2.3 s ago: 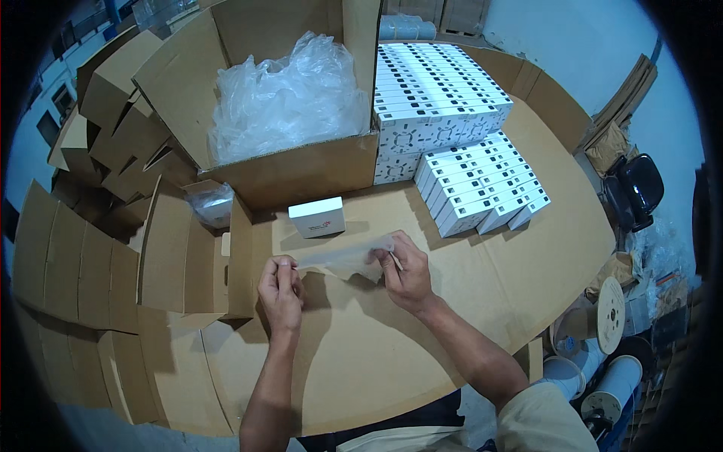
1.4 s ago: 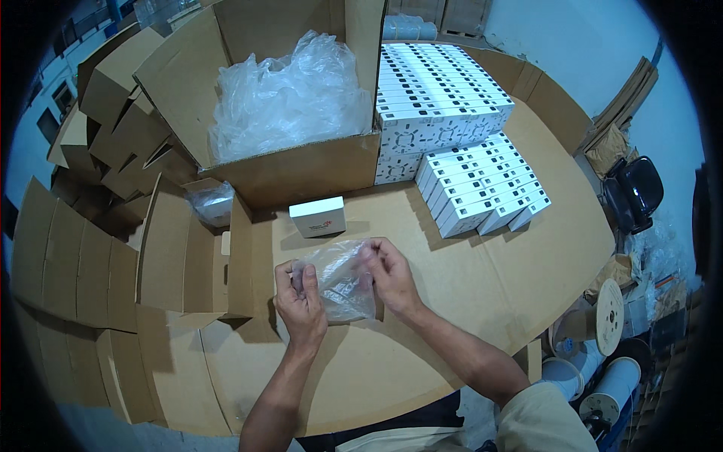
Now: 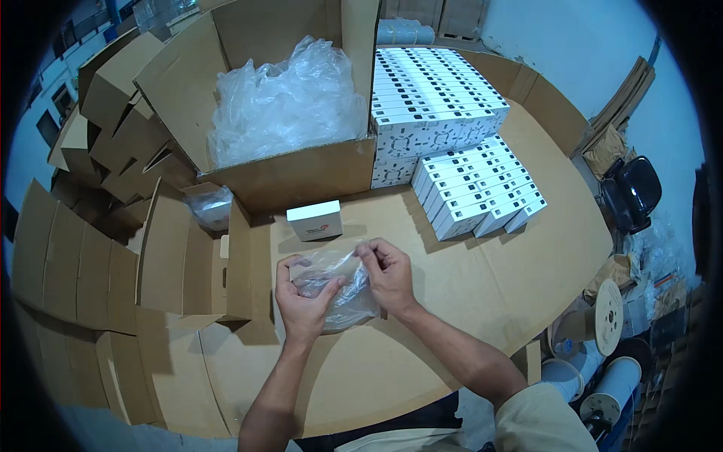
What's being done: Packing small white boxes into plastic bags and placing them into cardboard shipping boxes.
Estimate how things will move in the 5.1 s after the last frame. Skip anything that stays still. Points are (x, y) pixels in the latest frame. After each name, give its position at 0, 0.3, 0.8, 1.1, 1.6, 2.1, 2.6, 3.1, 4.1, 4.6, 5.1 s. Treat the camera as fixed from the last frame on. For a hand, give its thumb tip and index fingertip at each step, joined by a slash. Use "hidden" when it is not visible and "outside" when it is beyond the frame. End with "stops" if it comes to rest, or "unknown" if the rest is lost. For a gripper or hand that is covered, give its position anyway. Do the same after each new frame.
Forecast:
clear plastic bag: (336, 289) (336, 290) (336, 292) (335, 292) (336, 293) (334, 290) (325, 284) (322, 279) (328, 268) stops
small white box with logo: (314, 221) (314, 221) (314, 221) (314, 221) (314, 221) (314, 221) (314, 221) (314, 221) (321, 212) (323, 216) (344, 189)
left hand: (342, 279)/(306, 260) (346, 284)/(310, 262) (348, 285)/(314, 263) (347, 285)/(313, 263) (348, 285)/(314, 263) (343, 281)/(311, 264) (348, 288)/(316, 264) (348, 297)/(330, 278) (340, 290)/(321, 271) stops
right hand: (356, 250)/(355, 244) (356, 262)/(355, 241) (356, 265)/(358, 256) (356, 269)/(357, 257) (354, 266)/(356, 257) (353, 270)/(354, 262) (334, 267)/(335, 261) (320, 271)/(321, 265) (344, 226)/(344, 202) (337, 220)/(346, 200) (376, 195)/(388, 192)

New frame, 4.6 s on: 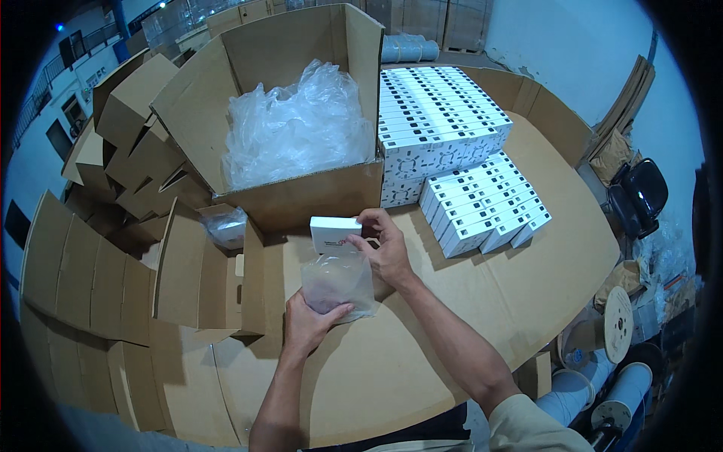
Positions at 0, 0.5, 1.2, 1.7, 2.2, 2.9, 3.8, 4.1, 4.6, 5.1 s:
clear plastic bag: (338, 286) (339, 288) (342, 290) (341, 291) (347, 299) (329, 288) (329, 276) stops
small white box with logo: (336, 235) (355, 210) (343, 249) (341, 257) (343, 271) (325, 270) (330, 278) stops
left hand: (352, 306)/(331, 288) (353, 307)/(334, 288) (352, 305)/(334, 283) (350, 301)/(331, 282) (339, 287)/(329, 277) (312, 275)/(303, 265) (293, 274)/(301, 268) (289, 273)/(301, 270) (314, 278)/(310, 265) (305, 276)/(309, 272)
right hand: (349, 240)/(357, 220) (386, 216)/(397, 212) (369, 237)/(382, 228) (363, 236)/(372, 234) (357, 247)/(368, 241) (344, 259)/(335, 250) (357, 244)/(337, 243) (348, 253)/(339, 231) (338, 278)/(332, 251) (334, 282)/(328, 259)

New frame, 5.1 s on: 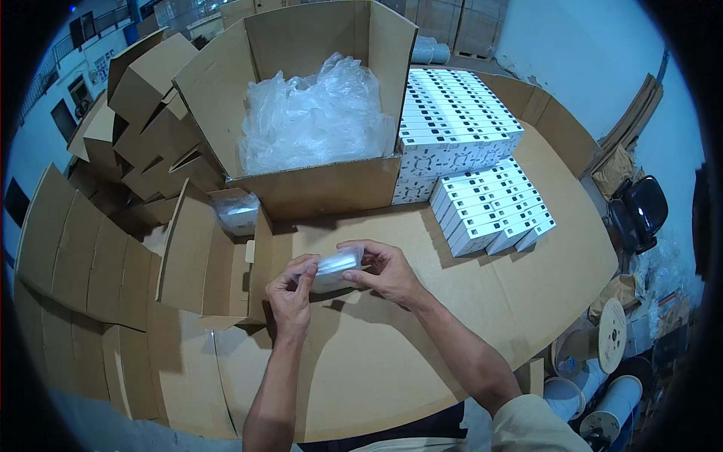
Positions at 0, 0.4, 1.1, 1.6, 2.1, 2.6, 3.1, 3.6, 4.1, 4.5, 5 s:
clear plastic bag: (336, 269) (335, 270) (334, 271) (333, 269) (329, 266) (329, 268) (335, 263) (331, 266) (331, 268) (339, 265) (280, 202)
small white box with logo: (336, 271) (335, 273) (335, 272) (336, 270) (330, 268) (330, 269) (335, 264) (331, 267) (331, 268) (339, 265) (282, 201)
left hand: (314, 267)/(319, 263) (315, 265)/(315, 259) (325, 270)/(320, 267) (316, 257)/(305, 262) (312, 251)/(300, 247) (313, 254)/(300, 247) (335, 277)/(332, 270) (332, 270)/(318, 251) (336, 269)/(328, 255) (344, 284)/(312, 253) (328, 377)/(305, 348)
right hand: (344, 274)/(339, 251) (345, 268)/(341, 251) (353, 259)/(345, 258) (353, 253)/(357, 251) (349, 274)/(339, 259) (347, 267)/(342, 249) (346, 267)/(342, 250) (348, 267)/(345, 251) (352, 265)/(344, 247) (359, 263)/(356, 248) (315, 213)/(315, 197)

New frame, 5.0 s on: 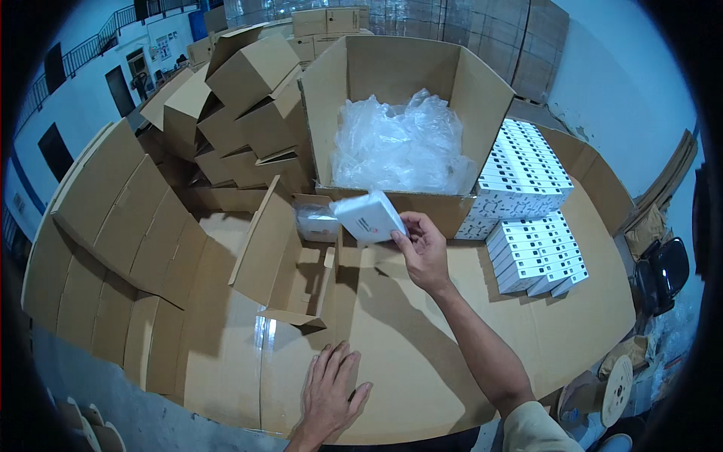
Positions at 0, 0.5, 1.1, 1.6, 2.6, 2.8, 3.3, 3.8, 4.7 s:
clear plastic bag: (367, 217) (330, 208) (317, 215) (314, 224) stops
small white box with logo: (368, 217) (331, 208) (318, 215) (314, 224) stops
left hand: (369, 385)/(355, 355) (363, 382)/(356, 360) (363, 381)/(357, 360) (363, 381)/(359, 361) (362, 381)/(358, 360) (363, 378)/(358, 355) (380, 318)/(383, 295) (382, 290)/(383, 268) (373, 286)/(375, 267)
right hand: (393, 233)/(395, 219) (358, 219)/(358, 202) (345, 216)/(333, 198) (339, 224)/(327, 213) (335, 229)/(332, 223) (347, 246)/(342, 211) (409, 284)/(411, 243) (506, 297)/(521, 264) (568, 298)/(576, 281)

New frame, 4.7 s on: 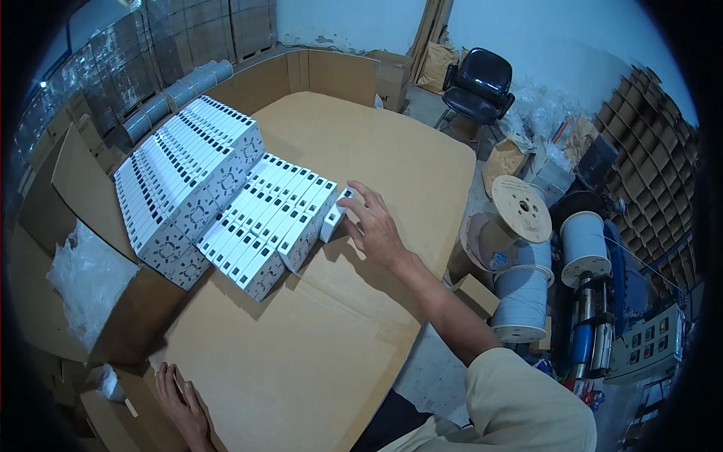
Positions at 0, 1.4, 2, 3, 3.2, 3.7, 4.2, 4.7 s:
small white box with logo: (337, 215) (212, 347) (155, 355) (176, 352) (176, 353) (174, 353) (162, 362) (162, 362)
left hand: (184, 385)/(172, 369) (192, 389)/(188, 378) (164, 374)/(160, 364) (184, 372)/(167, 359) (184, 372)/(167, 358) (184, 376)/(163, 359) (115, 330)/(96, 322) (76, 271)/(72, 270)
right hand: (352, 222)/(341, 203) (237, 346)/(211, 337) (184, 363)/(167, 356) (204, 342)/(192, 326) (203, 344)/(192, 326) (209, 340)/(192, 321) (226, 341)/(207, 325) (225, 346)/(208, 328)

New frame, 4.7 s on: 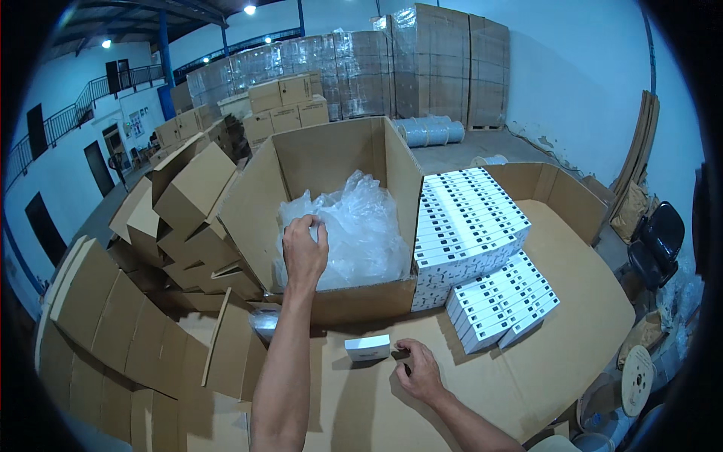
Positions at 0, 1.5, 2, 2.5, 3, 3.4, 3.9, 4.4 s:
clear plastic bag: (319, 232) (379, 390) (384, 404) (386, 393) (393, 377) (397, 381) (382, 392) (387, 392)
left hand: (322, 227)/(316, 223) (359, 367)/(352, 375) (371, 381)/(362, 384) (369, 374)/(355, 370) (366, 374)/(372, 379) (360, 374)/(363, 376) (352, 371)/(357, 375) (350, 371)/(358, 376)
right hand: (401, 366)/(402, 346) (405, 384)/(413, 386) (391, 393)/(393, 387) (400, 372)/(399, 376) (428, 356)/(424, 358) (437, 354)/(433, 358) (415, 367)/(414, 369) (410, 363)/(402, 371)

